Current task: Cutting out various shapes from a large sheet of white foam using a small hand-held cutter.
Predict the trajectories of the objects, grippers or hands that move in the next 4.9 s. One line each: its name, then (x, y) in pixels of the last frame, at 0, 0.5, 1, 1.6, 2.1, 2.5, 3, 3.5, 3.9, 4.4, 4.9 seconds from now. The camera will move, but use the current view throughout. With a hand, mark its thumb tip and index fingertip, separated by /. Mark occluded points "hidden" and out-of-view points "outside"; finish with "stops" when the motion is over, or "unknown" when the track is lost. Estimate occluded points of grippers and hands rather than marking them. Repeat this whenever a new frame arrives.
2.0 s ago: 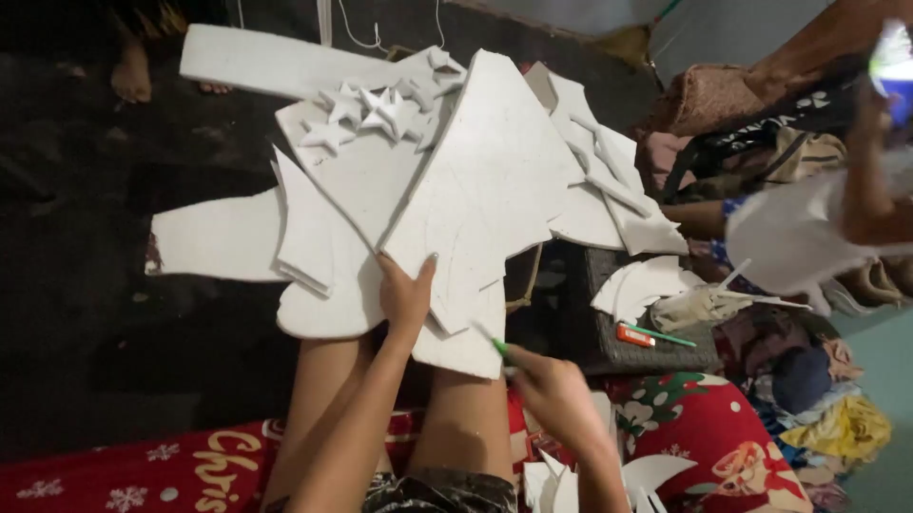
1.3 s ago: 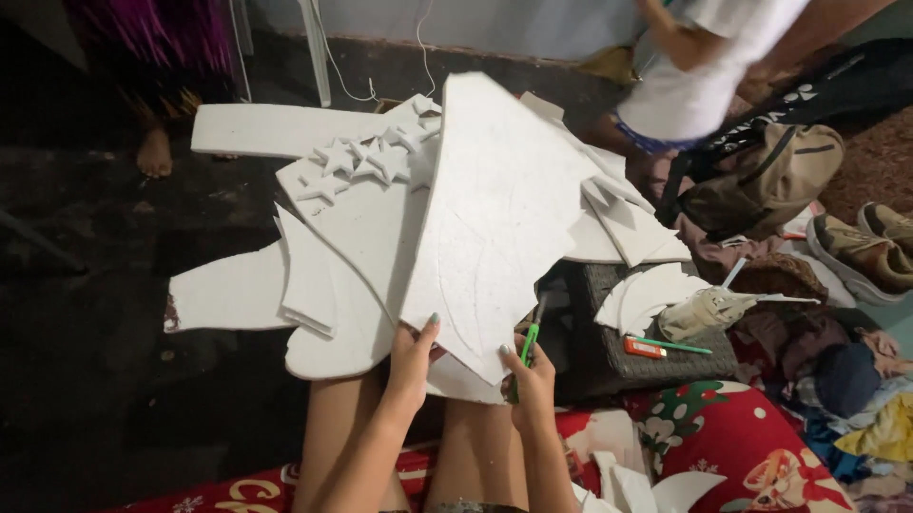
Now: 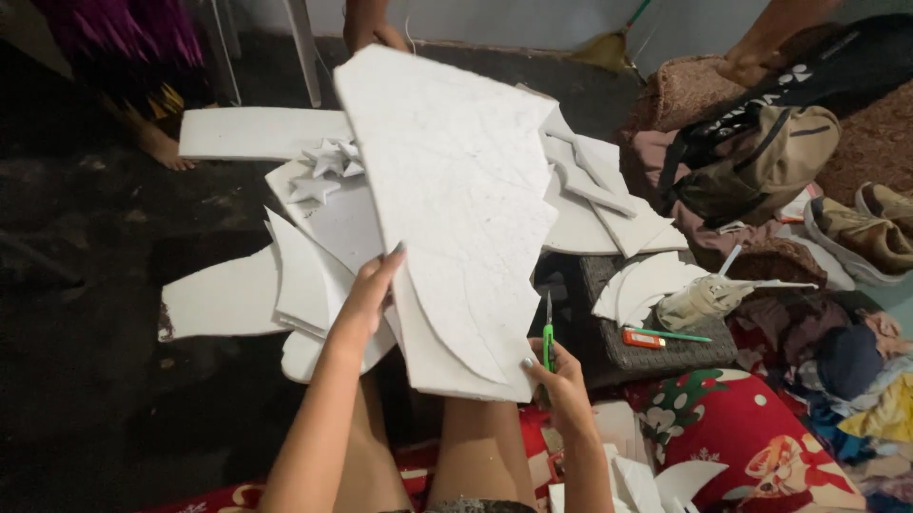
large white foam sheet: (459, 214) (463, 231) (456, 242) (467, 234) (470, 236) (486, 238) (478, 249) (495, 233) (478, 245) (479, 239) (470, 246)
green hand-held cutter: (548, 339) (547, 338) (546, 339) (546, 334) (543, 344) (557, 306) (549, 309) (562, 302) (548, 304) stops
curved white foam piece: (451, 319) (459, 314) (457, 320) (458, 306) (459, 313) (464, 316) (461, 322) (470, 301) (464, 308) (467, 304) (457, 321)
left hand: (399, 254)/(409, 264) (417, 241)/(417, 247) (414, 245)/(413, 263) (439, 285)/(428, 290) (436, 294)/(433, 292) (450, 308)/(442, 295) (445, 312)/(439, 299) (454, 330)/(450, 322) (447, 336)/(440, 316) (443, 329)/(442, 320) (422, 264)/(421, 273)
right hand: (529, 364)/(528, 346) (531, 362)/(531, 346) (530, 365)/(530, 350) (527, 359)/(528, 344) (530, 367)/(526, 352) (525, 322)/(524, 313) (523, 322)/(519, 323) (517, 305)/(521, 308) (518, 310)/(518, 315) (515, 308)/(515, 310) (513, 320)/(520, 319)

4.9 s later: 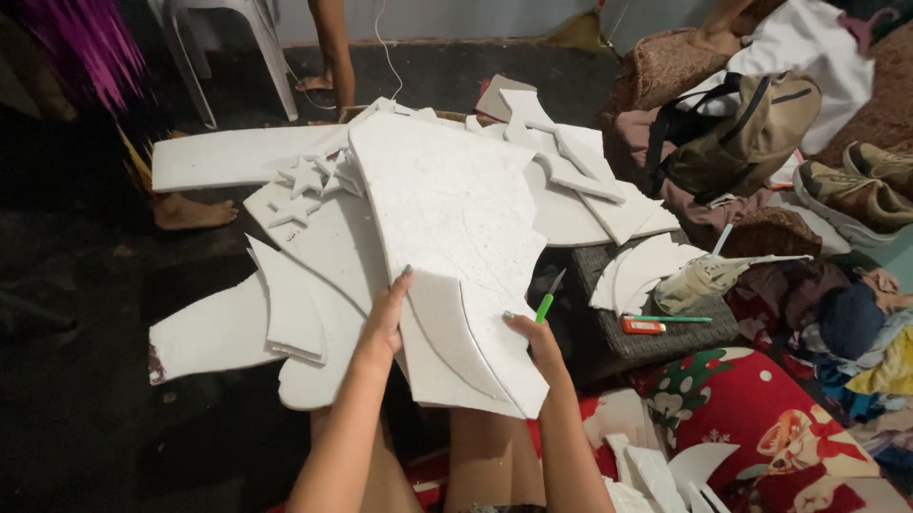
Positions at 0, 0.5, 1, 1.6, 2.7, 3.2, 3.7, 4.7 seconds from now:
large white foam sheet: (456, 249) (467, 250) (476, 244) (466, 254) (461, 252) (458, 253) (491, 264) (467, 306)
green hand-held cutter: (545, 305) (549, 305) (538, 308) (532, 308) (532, 327) (525, 336) (558, 365) (491, 391)
curved white foam piece: (449, 328) (459, 307) (444, 303) (413, 276) (273, 279) (280, 289) stops
left hand: (409, 273)/(412, 280) (406, 273)/(423, 284) (424, 291)/(420, 281) (411, 270)/(387, 253) (277, 284)/(241, 269) (419, 313)/(405, 274) (402, 327)/(392, 282) (434, 336)/(428, 302)
right hand: (507, 322)/(515, 320) (511, 314)/(515, 316) (491, 308)/(499, 314) (492, 312)/(500, 316) (518, 344)/(524, 331) (510, 355)/(510, 335) (533, 385)/(525, 361) (497, 415)/(489, 402)

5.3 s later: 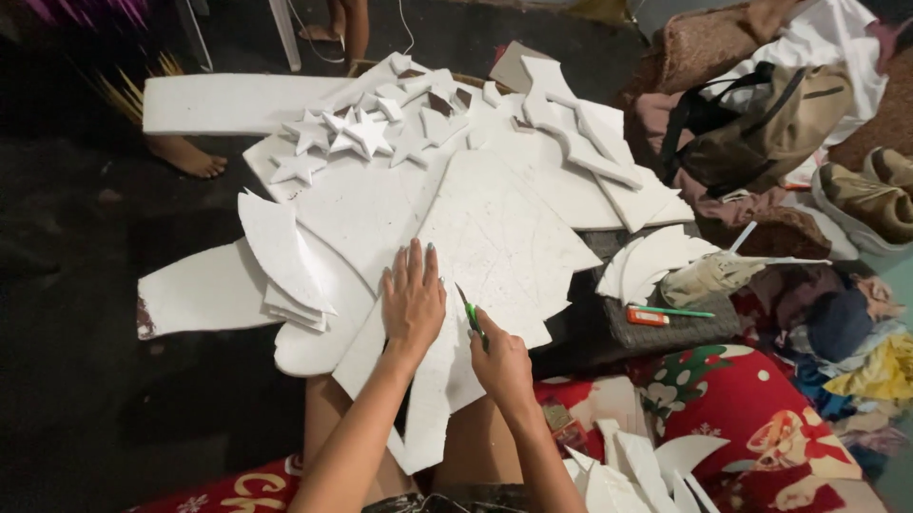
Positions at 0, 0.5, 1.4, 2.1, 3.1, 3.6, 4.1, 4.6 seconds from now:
large white foam sheet: (482, 282) (482, 282) (469, 293) (446, 313) stops
green hand-held cutter: (472, 315) (467, 316) (543, 320) (483, 283) (471, 269) (469, 266) (471, 269) (476, 278)
left hand: (436, 282)/(430, 251) (439, 279)/(432, 246) (430, 286)/(416, 250) (437, 256)/(429, 230) stops
right hand: (473, 336)/(475, 313) (468, 340)/(472, 317) (541, 344)/(536, 334) (491, 304)/(490, 289) (479, 290)/(478, 275) (477, 282)/(476, 272) (481, 285)/(479, 276) (486, 294)/(484, 285)

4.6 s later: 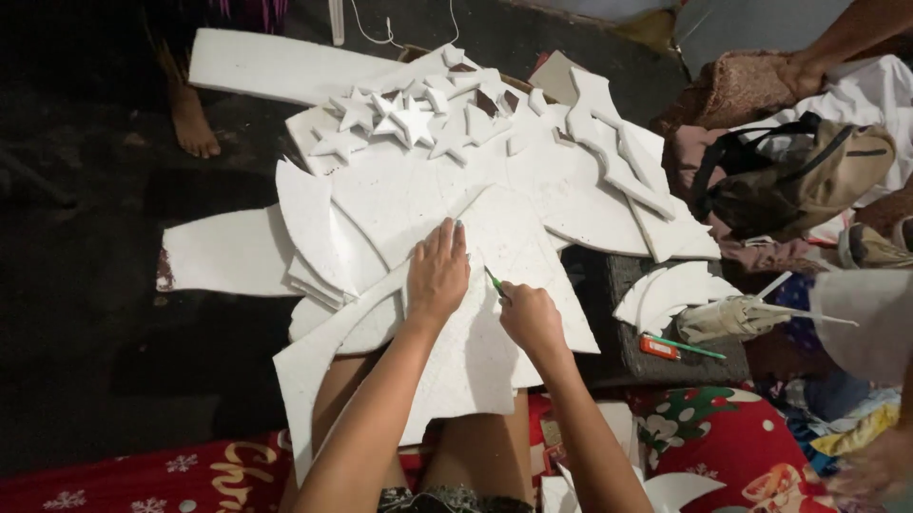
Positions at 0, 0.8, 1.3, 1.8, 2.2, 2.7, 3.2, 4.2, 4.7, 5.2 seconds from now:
large white foam sheet: (465, 318) (465, 318) (465, 318) (465, 318) (465, 318) (465, 318) (462, 315) (479, 300) (487, 285) (487, 285)
green hand-held cutter: (498, 285) (498, 292) (503, 300) (505, 309) (503, 308) (507, 314) (547, 373) (527, 300) (502, 300) (500, 294)
left hand: (465, 254)/(459, 227) (466, 256)/(462, 228) (464, 256)/(460, 227) (465, 255)/(459, 226) (463, 255)/(459, 228) (465, 256)/(459, 229) (465, 256)/(457, 225) (472, 267)/(473, 240) stops
right hand: (507, 303)/(504, 292) (508, 310)/(504, 300) (513, 318)/(510, 307) (518, 327)/(513, 316) (517, 326)/(511, 314) (521, 332)/(515, 321) (542, 400)/(536, 396) (532, 326)/(527, 314) (506, 322)/(507, 298) (508, 313)/(506, 297)

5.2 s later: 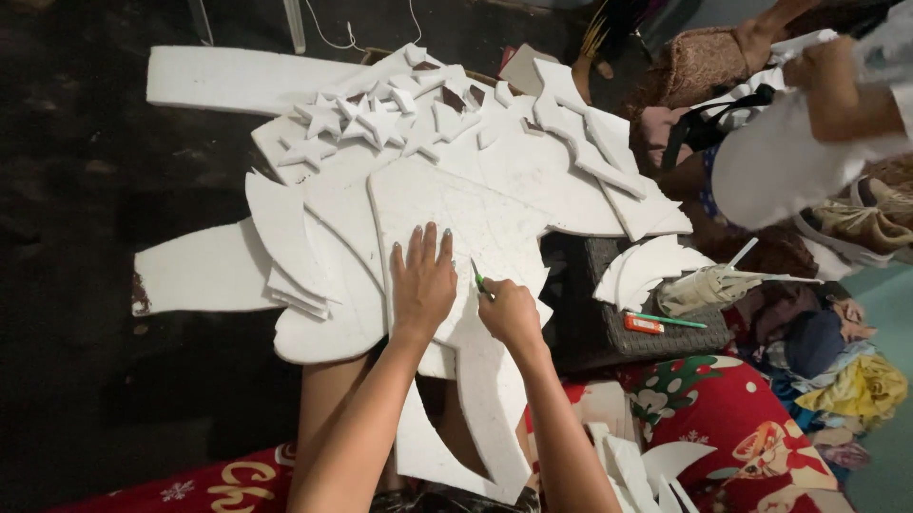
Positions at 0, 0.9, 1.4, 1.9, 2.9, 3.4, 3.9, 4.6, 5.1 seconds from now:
green hand-held cutter: (479, 282) (483, 282) (482, 289) (486, 297) (486, 308) (487, 313) (486, 314) (492, 325) (497, 333)
right hand: (488, 300)/(486, 286) (492, 301)/(489, 291) (493, 309)/(488, 295) (495, 314)/(493, 302) (500, 328)/(495, 314) (502, 331)/(497, 318) (501, 333)/(497, 320) (510, 345)/(502, 331) (517, 354)/(508, 338)

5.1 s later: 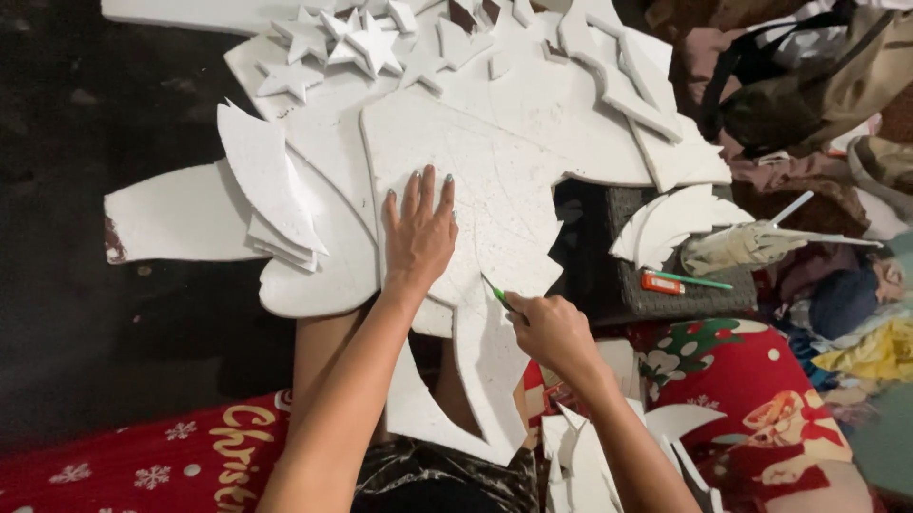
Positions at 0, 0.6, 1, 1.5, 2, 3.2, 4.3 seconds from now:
large white foam sheet: (465, 224) (465, 224) (465, 224) (465, 224) (465, 224) (458, 231) (456, 207)
green hand-held cutter: (499, 295) (501, 302) (502, 308) (508, 318) (509, 324) (490, 329) (484, 320)
right hand: (519, 319)/(511, 301) (519, 326)/(512, 307) (518, 333)/(510, 313) (526, 345)/(518, 325) (522, 350)/(517, 334) (504, 359)/(500, 331) (493, 342)/(487, 319)

